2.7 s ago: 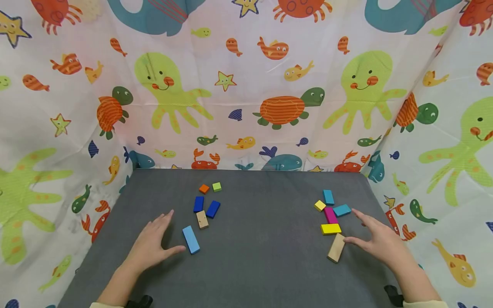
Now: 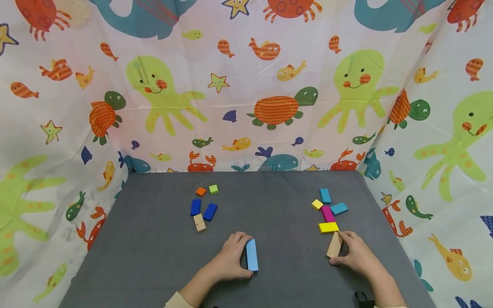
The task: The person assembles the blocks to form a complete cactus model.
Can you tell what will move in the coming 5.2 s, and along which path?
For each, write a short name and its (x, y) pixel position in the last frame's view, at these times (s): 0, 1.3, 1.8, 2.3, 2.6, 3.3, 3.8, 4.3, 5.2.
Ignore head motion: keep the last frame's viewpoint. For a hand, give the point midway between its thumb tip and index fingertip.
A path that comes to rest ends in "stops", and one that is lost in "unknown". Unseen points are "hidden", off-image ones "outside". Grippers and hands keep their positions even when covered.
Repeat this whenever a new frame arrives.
long light blue block: (252, 256) (265, 258) stops
long natural wood block: (334, 245) (321, 233) (297, 222) (280, 221) (270, 223) (264, 228) stops
left hand: (256, 252) (268, 255) (268, 255) (267, 257) (266, 255) (266, 256) (266, 255) (266, 254) (270, 247)
right hand: (333, 245) (320, 233) (298, 221) (281, 220) (271, 221) (264, 225) (264, 226) (263, 225) (272, 214)

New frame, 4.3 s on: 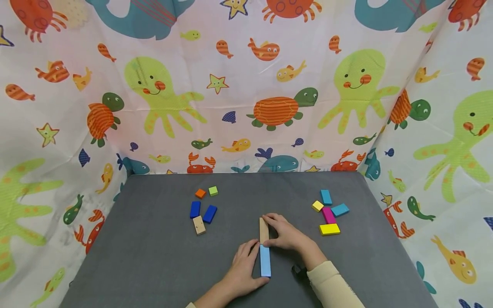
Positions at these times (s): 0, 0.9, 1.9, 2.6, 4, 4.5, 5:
small yellow cube: (317, 206) (317, 206) hidden (317, 206) (303, 205) (284, 206) (271, 207)
right hand: (264, 228) (272, 216) (301, 203) (315, 203) (304, 203) (286, 205) (272, 206)

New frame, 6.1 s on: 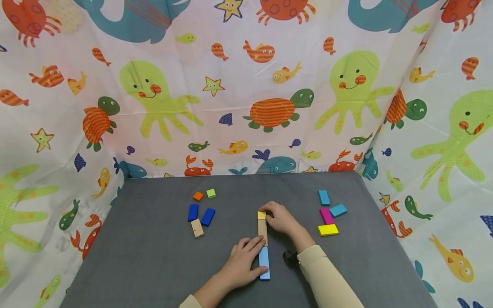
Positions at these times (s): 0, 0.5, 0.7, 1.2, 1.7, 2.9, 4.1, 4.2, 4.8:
yellow rectangular block: (328, 229) (328, 229) (328, 229) (328, 229) hidden (322, 226) (285, 222) (283, 222) (275, 225)
right hand: (264, 212) (268, 209) (272, 210) (283, 212) (303, 218) (319, 225) (281, 221) (280, 221) (273, 224)

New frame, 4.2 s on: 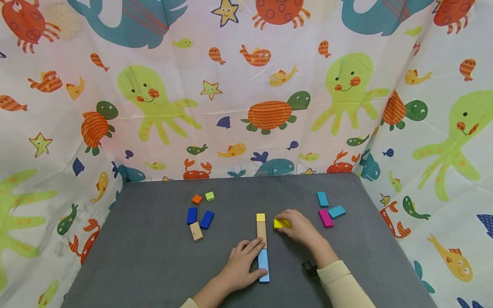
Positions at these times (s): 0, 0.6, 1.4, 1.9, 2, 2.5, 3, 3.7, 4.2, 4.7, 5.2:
magenta block: (326, 219) (326, 219) (326, 219) (325, 219) (325, 219) (325, 218) (324, 219) (304, 215) (287, 213) (280, 215) (278, 216)
right hand: (278, 223) (272, 226) (280, 219) (302, 215) (306, 215) (323, 217) (322, 217) (303, 213) (286, 212) (279, 213) (277, 214)

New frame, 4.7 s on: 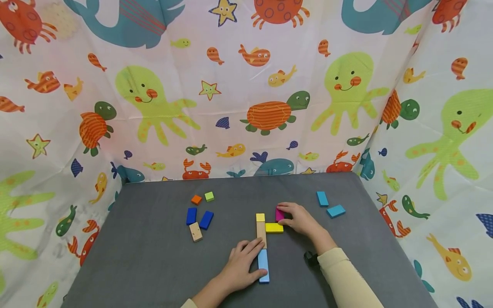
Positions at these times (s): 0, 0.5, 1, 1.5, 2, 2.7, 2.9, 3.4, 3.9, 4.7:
teal block: (336, 210) (336, 210) (336, 210) (336, 210) (336, 210) (336, 210) (333, 210) (334, 210) (328, 201) (301, 198)
right hand: (279, 213) (277, 214) (284, 208) (306, 204) (323, 203) (335, 209) (336, 209) (337, 209) (330, 201) (303, 196)

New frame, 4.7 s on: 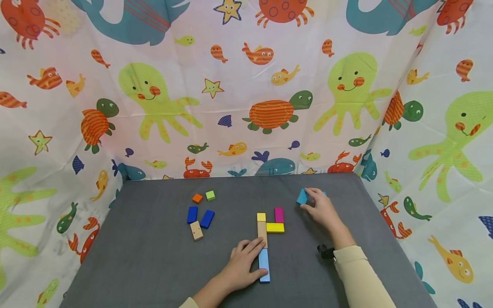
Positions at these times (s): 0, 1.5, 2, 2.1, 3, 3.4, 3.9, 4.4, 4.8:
teal block: (303, 198) (279, 199) stops
right hand: (304, 196) (280, 198) (279, 199) (279, 199) (280, 215) stops

